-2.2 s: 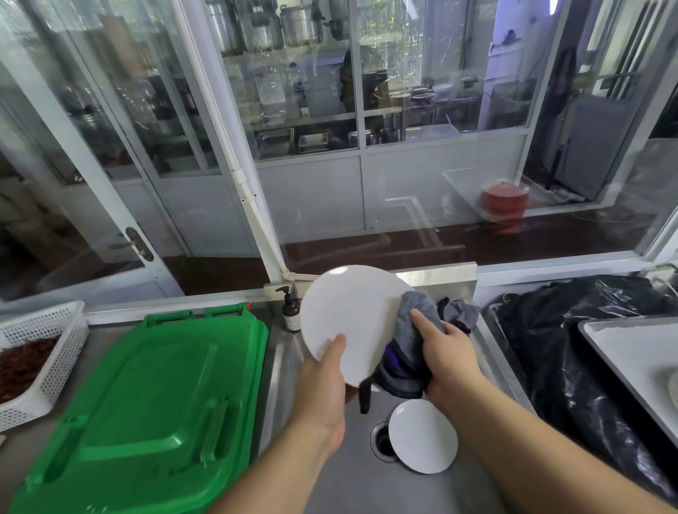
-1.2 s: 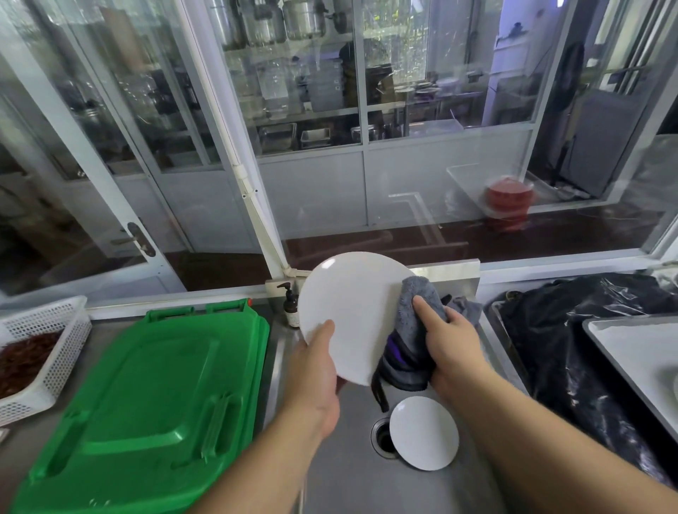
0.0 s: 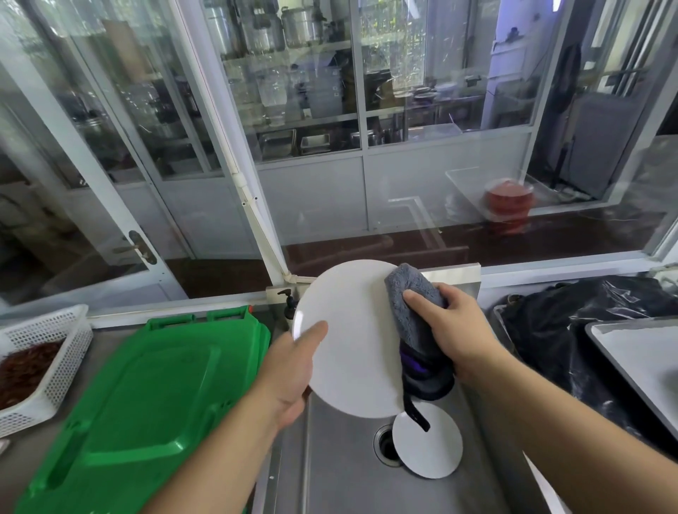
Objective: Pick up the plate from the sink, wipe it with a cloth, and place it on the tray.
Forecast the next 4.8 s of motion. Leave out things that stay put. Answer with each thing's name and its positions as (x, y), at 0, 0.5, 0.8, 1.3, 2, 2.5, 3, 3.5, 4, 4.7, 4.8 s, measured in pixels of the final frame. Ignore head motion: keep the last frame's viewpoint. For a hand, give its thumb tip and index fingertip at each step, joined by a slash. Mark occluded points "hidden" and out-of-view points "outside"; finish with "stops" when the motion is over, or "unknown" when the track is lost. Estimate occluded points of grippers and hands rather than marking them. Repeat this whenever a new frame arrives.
white round plate: (362, 337) (355, 312) (360, 335) (359, 317) (371, 331) (371, 308) (378, 347) (378, 333) (372, 328) (364, 331) (357, 331)
gray and purple cloth: (420, 334) (398, 341) (416, 344) (397, 348) (428, 333) (385, 348) (387, 301) (395, 347) (416, 357) (441, 352) (440, 351)
left hand: (324, 325)/(332, 325) (335, 337)/(339, 321) (323, 329)/(328, 328) (321, 336)/(332, 336) (329, 348)/(340, 320) (357, 347)/(348, 307) (379, 364)/(369, 320) (387, 375)/(372, 314) (384, 369)/(373, 326) (313, 336)/(324, 326) (307, 334)/(316, 323)
right hand: (405, 289)/(408, 296) (413, 305)/(410, 310) (411, 301)/(407, 308) (412, 314)/(408, 320) (421, 288)/(422, 300) (385, 336)/(378, 319) (387, 281)/(388, 254) (378, 283)/(361, 320) (396, 312)/(394, 312) (453, 295)/(411, 305) (449, 306)/(413, 307)

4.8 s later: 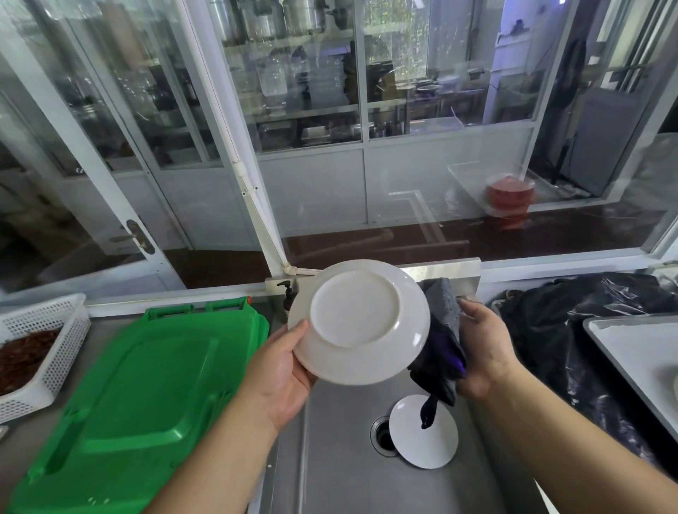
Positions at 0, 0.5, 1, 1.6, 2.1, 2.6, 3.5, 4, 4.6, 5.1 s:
white round plate: (358, 322) (359, 337) (364, 319) (374, 347) (373, 337) (379, 355) (378, 349) (369, 331) (369, 318) (377, 347)
gray and purple cloth: (441, 343) (436, 341) (420, 347) (443, 337) (440, 356) (449, 343) (443, 333) (434, 348) (420, 353) (448, 337)
left hand: (308, 325)/(317, 314) (319, 337)/(324, 320) (355, 338)/(351, 318) (330, 314)/(338, 312) (344, 341)/(345, 325) (336, 321)/(347, 315) (324, 311)/(338, 311) (330, 325)/(338, 314) (331, 310)/(341, 303) (324, 296)/(344, 308)
right hand: (451, 298)/(415, 299) (413, 302)/(409, 315) (419, 300)/(407, 311) (417, 292)/(410, 306) (428, 305)/(420, 315) (425, 295)/(418, 309) (416, 287)/(413, 304) (426, 298)/(419, 312) (429, 301)/(417, 314) (425, 287)/(419, 304)

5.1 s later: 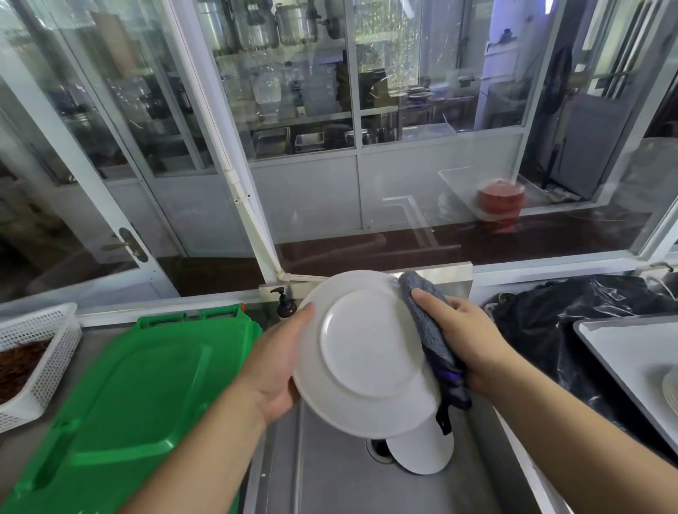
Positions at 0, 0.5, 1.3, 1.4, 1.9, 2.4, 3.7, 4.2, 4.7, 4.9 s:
white round plate: (367, 353) (362, 333) (352, 326) (348, 317) (362, 344) (340, 335) (362, 338) (373, 358) (400, 383) (407, 390)
gray and purple cloth: (436, 341) (418, 363) (392, 367) (379, 357) (384, 310) (369, 344) (404, 380) (445, 392) (482, 405) (494, 412)
left hand: (313, 303)/(334, 314) (327, 329)/(335, 318) (341, 345)/(348, 331) (348, 348)/(361, 333) (362, 359)/(369, 350) (356, 368)/(370, 353) (358, 392)/(383, 346) (319, 371)/(327, 357) (343, 401)/(346, 380) (350, 398)/(354, 377)
right hand: (413, 292)/(409, 309) (423, 309)/(414, 326) (392, 334)/(401, 312) (376, 339)/(377, 309) (381, 290)/(375, 269) (357, 346)/(357, 314) (391, 345)/(391, 338) (422, 365)/(415, 352) (465, 379)/(466, 375) (478, 394)/(477, 384)

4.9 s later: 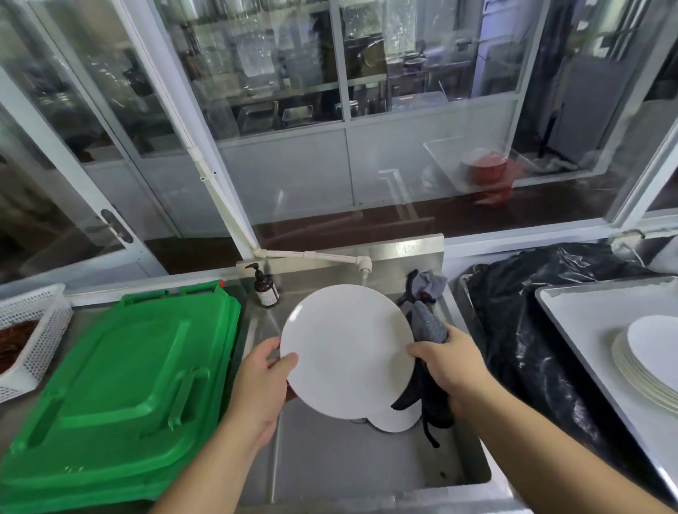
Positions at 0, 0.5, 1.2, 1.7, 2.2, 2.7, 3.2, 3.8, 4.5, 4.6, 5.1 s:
white round plate: (347, 351) (374, 374) outside outside hidden hidden outside outside outside outside (673, 367)
gray and purple cloth: (426, 369) (442, 426) outside hidden hidden hidden hidden outside outside outside outside
left hand: (295, 358)/(299, 340) (300, 354)/(316, 358) outside outside unknown
right hand: (413, 353)/(414, 344) (429, 406)/(438, 394) outside unknown

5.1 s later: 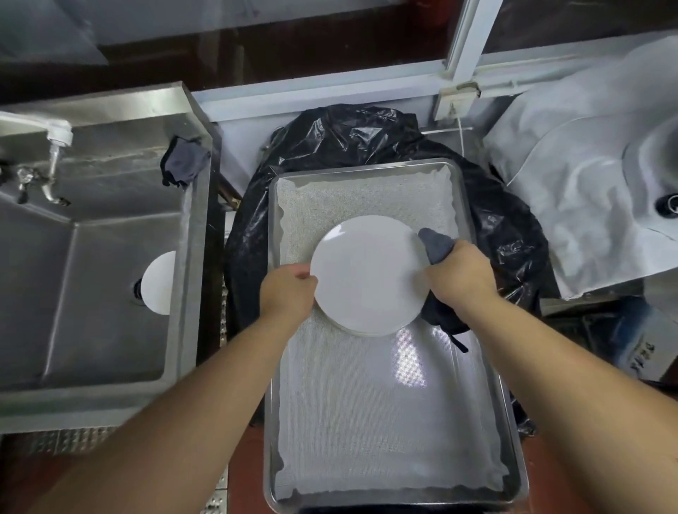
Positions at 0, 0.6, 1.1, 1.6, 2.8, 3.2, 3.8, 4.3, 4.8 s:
gray and purple cloth: (436, 281) (444, 291) (463, 303) (438, 333) outside outside outside outside outside
left hand: (311, 279)/(330, 271) (310, 283)/(324, 282) (311, 290)/(322, 288) (315, 343)/(327, 332) outside outside outside outside outside
right hand: (436, 263)/(433, 263) (439, 273)/(446, 266) (468, 294)/(477, 284) (454, 345)/(450, 336) outside outside outside outside outside

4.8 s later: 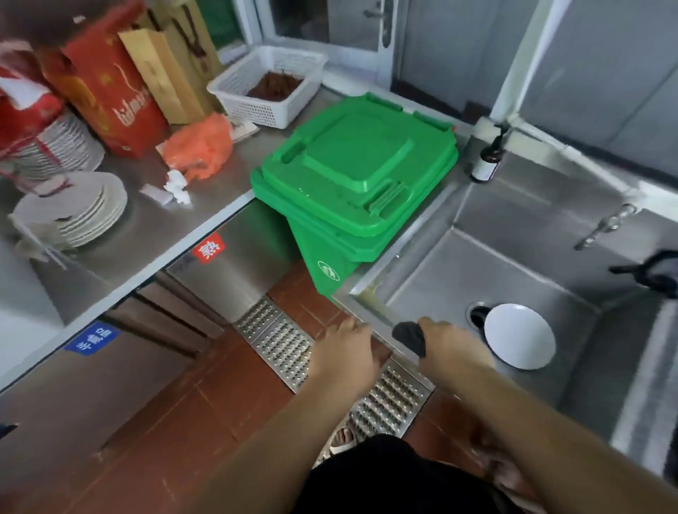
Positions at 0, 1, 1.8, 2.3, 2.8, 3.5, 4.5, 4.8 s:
gray and purple cloth: (409, 337) (568, 339) (543, 365) (539, 372) (561, 364) (588, 306) (663, 185) outside
white round plate: (519, 336) (519, 336) (519, 336) (525, 338) (516, 310) (532, 273) (655, 246) (652, 189)
left hand: (376, 353)/(368, 335) (495, 314)/(494, 307) (491, 325)/(487, 326) (495, 330)/(496, 328) (496, 310)/(501, 304) (506, 275)/(515, 257) (620, 246)/(651, 221) (616, 210)/(639, 175)
right hand: (428, 354)/(423, 336) (575, 342)/(579, 349) (541, 370)/(547, 372) (537, 375)/(543, 378) (558, 366)/(567, 373) (616, 285)/(600, 295) (648, 202)/(667, 173) outside

